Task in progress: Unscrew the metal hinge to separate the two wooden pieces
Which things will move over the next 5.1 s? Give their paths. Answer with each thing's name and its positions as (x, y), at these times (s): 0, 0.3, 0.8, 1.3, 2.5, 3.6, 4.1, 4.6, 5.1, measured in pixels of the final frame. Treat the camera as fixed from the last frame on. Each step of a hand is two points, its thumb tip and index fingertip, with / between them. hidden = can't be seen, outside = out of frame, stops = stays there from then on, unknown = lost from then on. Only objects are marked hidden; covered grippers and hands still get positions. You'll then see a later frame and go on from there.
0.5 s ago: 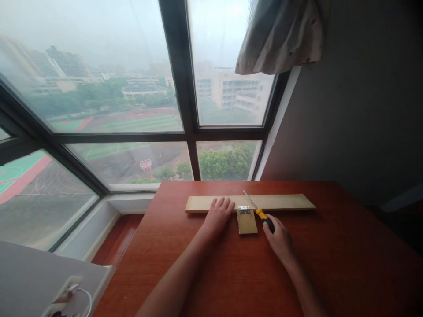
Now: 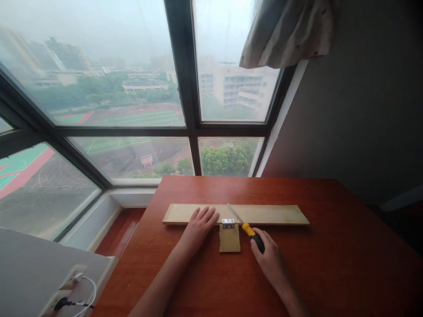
yellow and black screwdriver: (248, 229) (248, 231) (252, 228) (254, 228) (253, 233) (234, 220) stops
left hand: (209, 224)/(219, 216) (208, 225)/(218, 216) (215, 235)/(213, 224) (221, 235)/(218, 227) (232, 241)/(228, 228) (232, 240)/(229, 228) (232, 241)/(230, 229) (233, 239)/(230, 226) (232, 237)/(229, 226)
right hand: (255, 240)/(251, 230) (254, 242)/(252, 232) (260, 239)/(260, 229) (264, 240)/(262, 231) (263, 237)/(264, 230) (238, 221)/(231, 206) (238, 218)/(233, 204) (241, 215)/(234, 200) (240, 216)/(231, 199)

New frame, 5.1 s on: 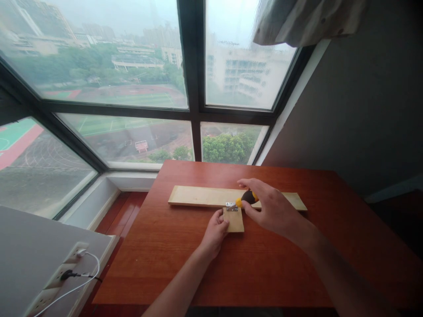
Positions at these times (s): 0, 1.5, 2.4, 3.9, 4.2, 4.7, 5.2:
right hand: (246, 200)/(237, 183) (244, 203)/(239, 186) (247, 207)/(239, 189) (245, 206)/(240, 190) (250, 206)/(240, 190) (249, 210)/(239, 193) (248, 209)/(242, 193)

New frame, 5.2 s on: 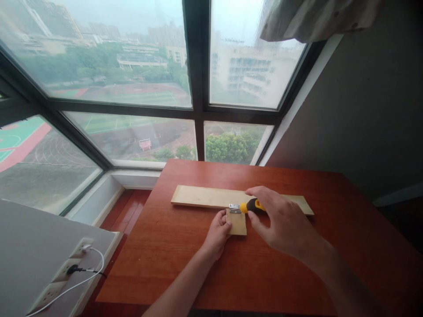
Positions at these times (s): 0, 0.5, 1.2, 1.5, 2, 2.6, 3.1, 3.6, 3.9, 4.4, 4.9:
right hand: (253, 212)/(246, 195) (253, 211)/(248, 194) (256, 206)/(251, 193) (255, 211)/(250, 194) (244, 206)/(242, 195) (245, 200)/(241, 191) (247, 201)/(242, 190) (250, 203)/(243, 189) (246, 200)/(245, 189) stops

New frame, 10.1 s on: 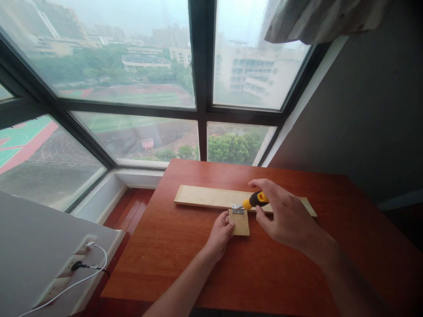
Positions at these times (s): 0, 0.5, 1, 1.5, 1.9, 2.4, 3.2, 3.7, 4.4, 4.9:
yellow and black screwdriver: (248, 203) (248, 203) (249, 202) (249, 201) (248, 201) (249, 201) (250, 200) (249, 200) (250, 200) (256, 202)
right hand: (257, 205)/(249, 186) (256, 203)/(251, 184) (254, 199)/(252, 183) (254, 195)/(253, 183) (252, 196)/(252, 183) (252, 195)/(252, 185) (256, 199)/(253, 181) (255, 196)/(255, 184) (259, 195)/(255, 179) (248, 201)/(245, 199)

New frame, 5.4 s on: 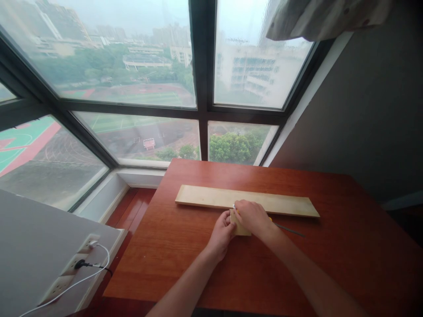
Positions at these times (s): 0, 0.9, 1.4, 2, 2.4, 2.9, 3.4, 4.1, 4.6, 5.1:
yellow and black screwdriver: (271, 221) (276, 229) (283, 223) (273, 204) (265, 202) (262, 204) (256, 204) (259, 204) (256, 204) (256, 205)
right hand: (237, 210)/(239, 213) (269, 227)/(267, 230) (277, 223)/(272, 220) (283, 195)/(282, 191) (275, 194)/(277, 192) (269, 197)/(271, 194) (264, 204)/(255, 188) (266, 199)/(263, 186) (263, 201)/(257, 189) (261, 198)/(260, 187)

